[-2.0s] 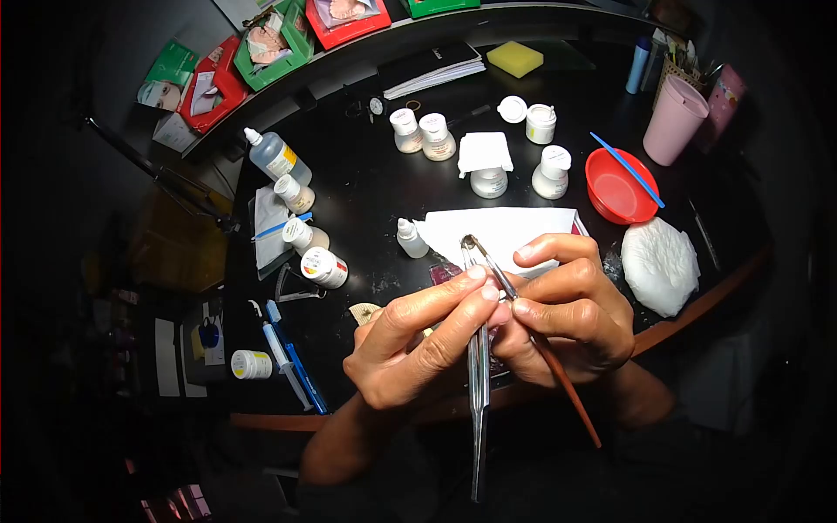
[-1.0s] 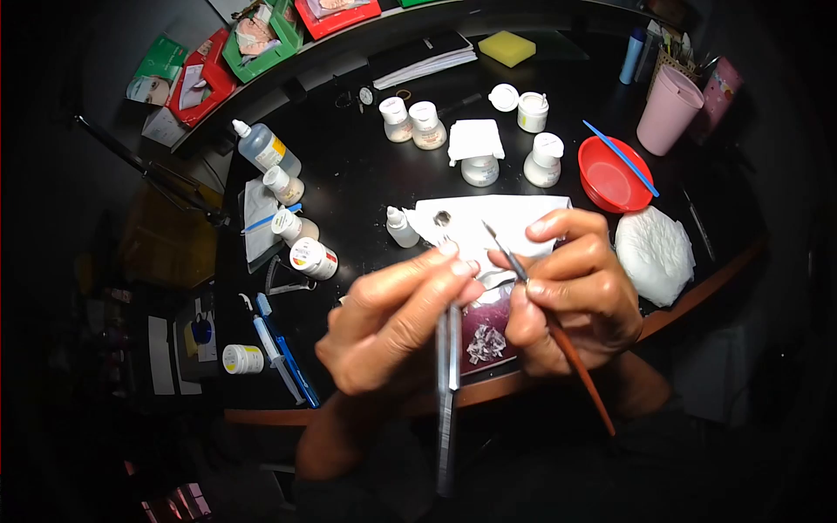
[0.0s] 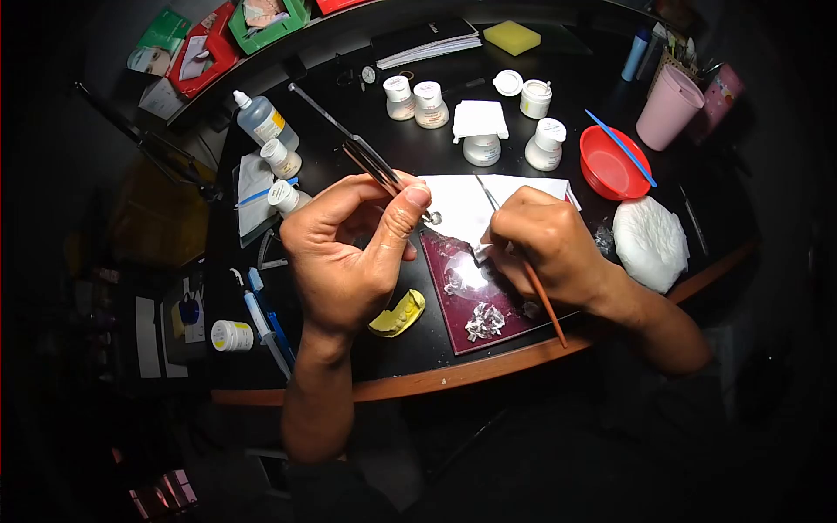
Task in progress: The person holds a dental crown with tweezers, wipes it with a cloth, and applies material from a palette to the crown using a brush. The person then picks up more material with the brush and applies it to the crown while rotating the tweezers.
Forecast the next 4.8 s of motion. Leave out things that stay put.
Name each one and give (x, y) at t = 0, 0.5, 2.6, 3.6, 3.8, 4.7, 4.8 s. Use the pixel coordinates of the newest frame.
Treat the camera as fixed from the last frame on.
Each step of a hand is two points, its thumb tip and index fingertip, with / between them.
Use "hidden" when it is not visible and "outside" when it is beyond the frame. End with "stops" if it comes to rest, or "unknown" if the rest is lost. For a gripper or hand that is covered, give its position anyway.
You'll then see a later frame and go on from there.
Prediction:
metal tweezers: (364, 152) (422, 169) (395, 198) (409, 210) (411, 209) stops
small dental crown: (435, 217) (468, 236) (478, 220) (489, 229) hidden hidden hidden
fine brush with orange wooden handle: (526, 261) (557, 233) (560, 227) (564, 230) (568, 228) (561, 230) (560, 231)
left hand: (422, 189)/(422, 186) (461, 214)/(460, 212) (460, 217)/(460, 212) (478, 230)/(471, 221) unknown
right hand: (501, 250)/(500, 239) (502, 225)/(521, 223) (508, 221)/(520, 216) (509, 211)/(523, 208) (509, 211)/(525, 206) (504, 217)/(520, 211) (503, 217)/(520, 214)

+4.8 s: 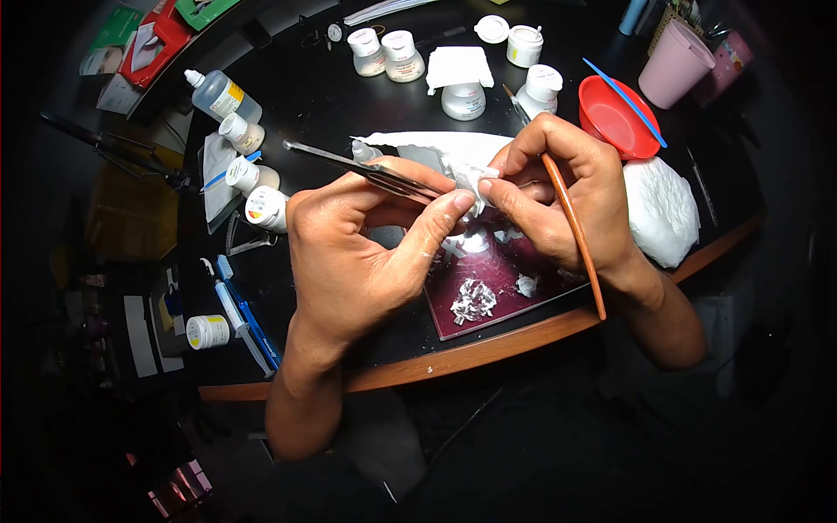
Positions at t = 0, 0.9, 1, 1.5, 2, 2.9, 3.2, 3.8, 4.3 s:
metal tweezers: (377, 174) (312, 202) (289, 197) (285, 164) (318, 165) (361, 244) (349, 258) (400, 302) (420, 299)
small dental crown: hidden (449, 181) (444, 163) (438, 146) (464, 166) (423, 127) (386, 113) (393, 117) (427, 129)
fine brush with orange wooden handle: (562, 196) (554, 201) (549, 203) (677, 157) (673, 128) (667, 337) (588, 357) (572, 264) (568, 267)
white tissue sheet: (455, 154) (457, 157) (458, 159) (475, 161) stops
left hand: (458, 198)/(449, 188) (409, 198)/(405, 183) (381, 196)/(374, 172) (315, 165)/(311, 148) (372, 163)/(362, 152) (435, 186)/(398, 176) (414, 179)/(376, 177) (440, 199)/(413, 184) (465, 209)/(441, 190)
right hand: (490, 180)/(511, 175) (496, 188)/(513, 183) (490, 193)/(506, 184) (633, 111)/(633, 109) (653, 121)/(650, 128) (608, 304)/(626, 273) (527, 310)/(525, 318) (495, 214)/(517, 171) (502, 208)/(504, 185)

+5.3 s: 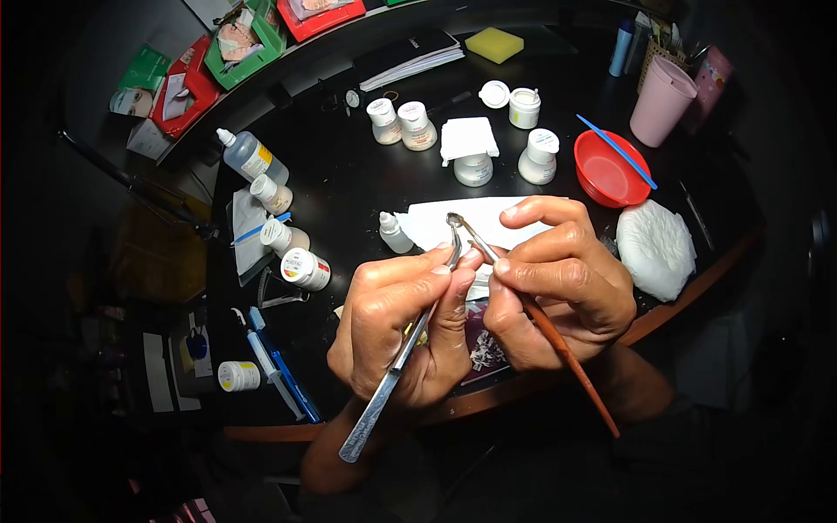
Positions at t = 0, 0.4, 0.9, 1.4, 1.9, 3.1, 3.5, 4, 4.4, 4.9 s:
metal tweezers: (409, 343) (415, 343) (441, 346) (430, 343) stops
left hand: (472, 270)/(437, 270) (475, 268)/(445, 268) (472, 277)/(460, 264) (475, 271)/(453, 265) stops
right hand: (500, 282)/(503, 274) (500, 282)/(500, 274) (505, 283)/(501, 269) (499, 285)/(495, 271) stops

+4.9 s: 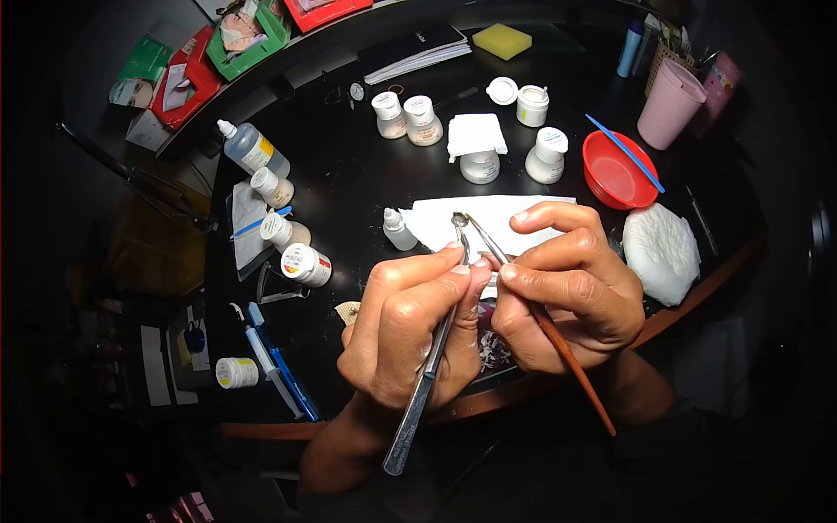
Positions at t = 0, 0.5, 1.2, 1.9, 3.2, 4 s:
fine brush with orange wooden handle: (544, 325) (544, 325) (546, 325) (548, 326) (711, 271) (632, 384)

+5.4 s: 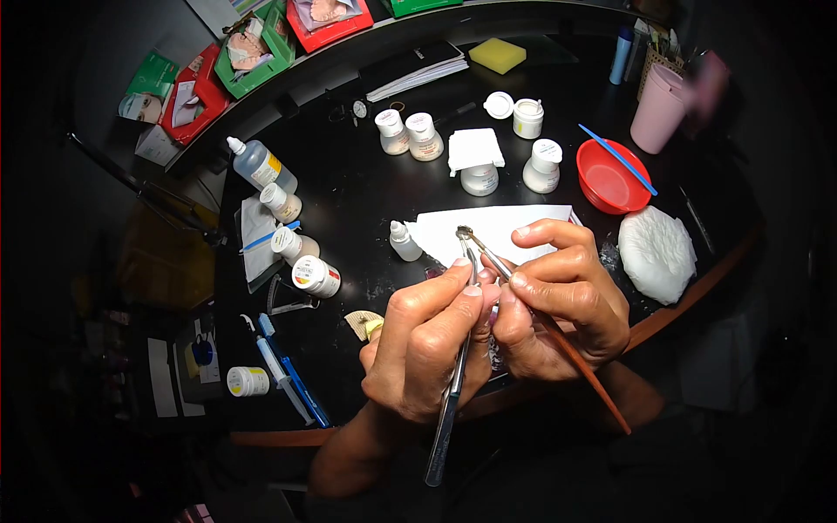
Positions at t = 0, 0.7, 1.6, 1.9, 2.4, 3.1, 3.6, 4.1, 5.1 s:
metal tweezers: (460, 361) (472, 360) (472, 360) (474, 358) (474, 358) (475, 358) (475, 358) (474, 358) (410, 311)
small dental crown: (464, 233) (469, 230) (468, 229) (468, 228) (469, 229) (469, 229) (469, 228) (467, 228) (491, 232)
fine brush with orange wooden handle: (552, 331) (555, 328) (551, 329) (554, 327) (554, 327) (555, 328) (555, 327) (553, 326) (607, 295)
left hand: (500, 290)/(476, 283) (504, 290)/(485, 284) (505, 291)/(481, 289) (503, 289)/(485, 282) (509, 291)/(487, 289) (503, 289)/(487, 284) (507, 289)/(487, 287) (502, 287)/(485, 284) (473, 271)/(451, 266)
right hand: (500, 292)/(514, 284) (494, 295)/(514, 279) (491, 294)/(510, 278) (496, 291)/(512, 276) (494, 291)/(511, 274) (497, 292)/(514, 275) (493, 293)/(512, 274) (491, 291)/(510, 275) (562, 264)/(583, 241)

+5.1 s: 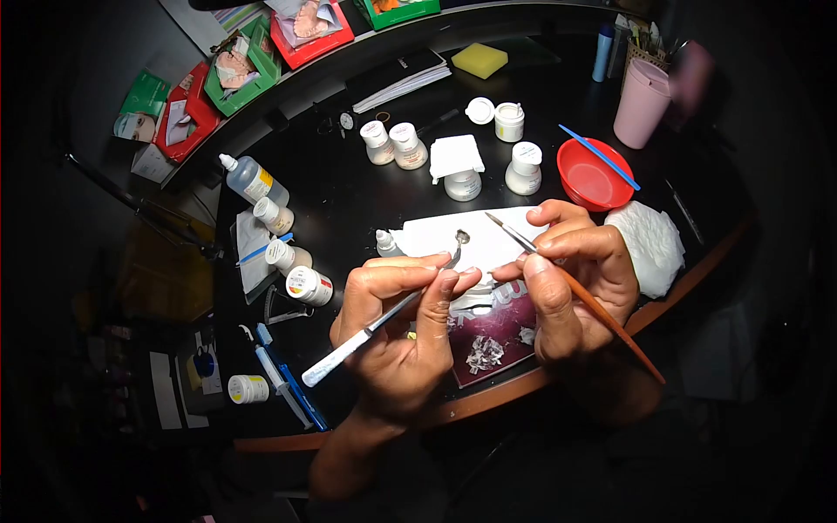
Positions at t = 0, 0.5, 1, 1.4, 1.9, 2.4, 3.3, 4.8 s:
metal tweezers: (390, 314) (373, 288) (368, 289) (391, 313) (423, 345) (429, 356) (441, 356) (444, 352)
small dental crown: (463, 237) (477, 239) (458, 248) (450, 243) (440, 238) (436, 235) (447, 239) (452, 238)
fine brush with orange wooden handle: (579, 292) (640, 174) (691, 255) (686, 285) (582, 385) (546, 321) (529, 334) (525, 332)
left hand: (448, 275)/(426, 271) (442, 266)/(413, 260) (439, 265)/(408, 261) (453, 272)/(424, 273) (470, 285)/(437, 285) (469, 289)/(443, 287) (475, 298)/(458, 288) (481, 294)/(464, 287)
right hand: (533, 263)/(553, 241) (617, 172)/(623, 171) (662, 242)/(663, 238) (661, 273)/(661, 255) (538, 369)/(539, 362) (512, 291)/(507, 273) (501, 303)/(499, 290) (495, 301)/(498, 292)

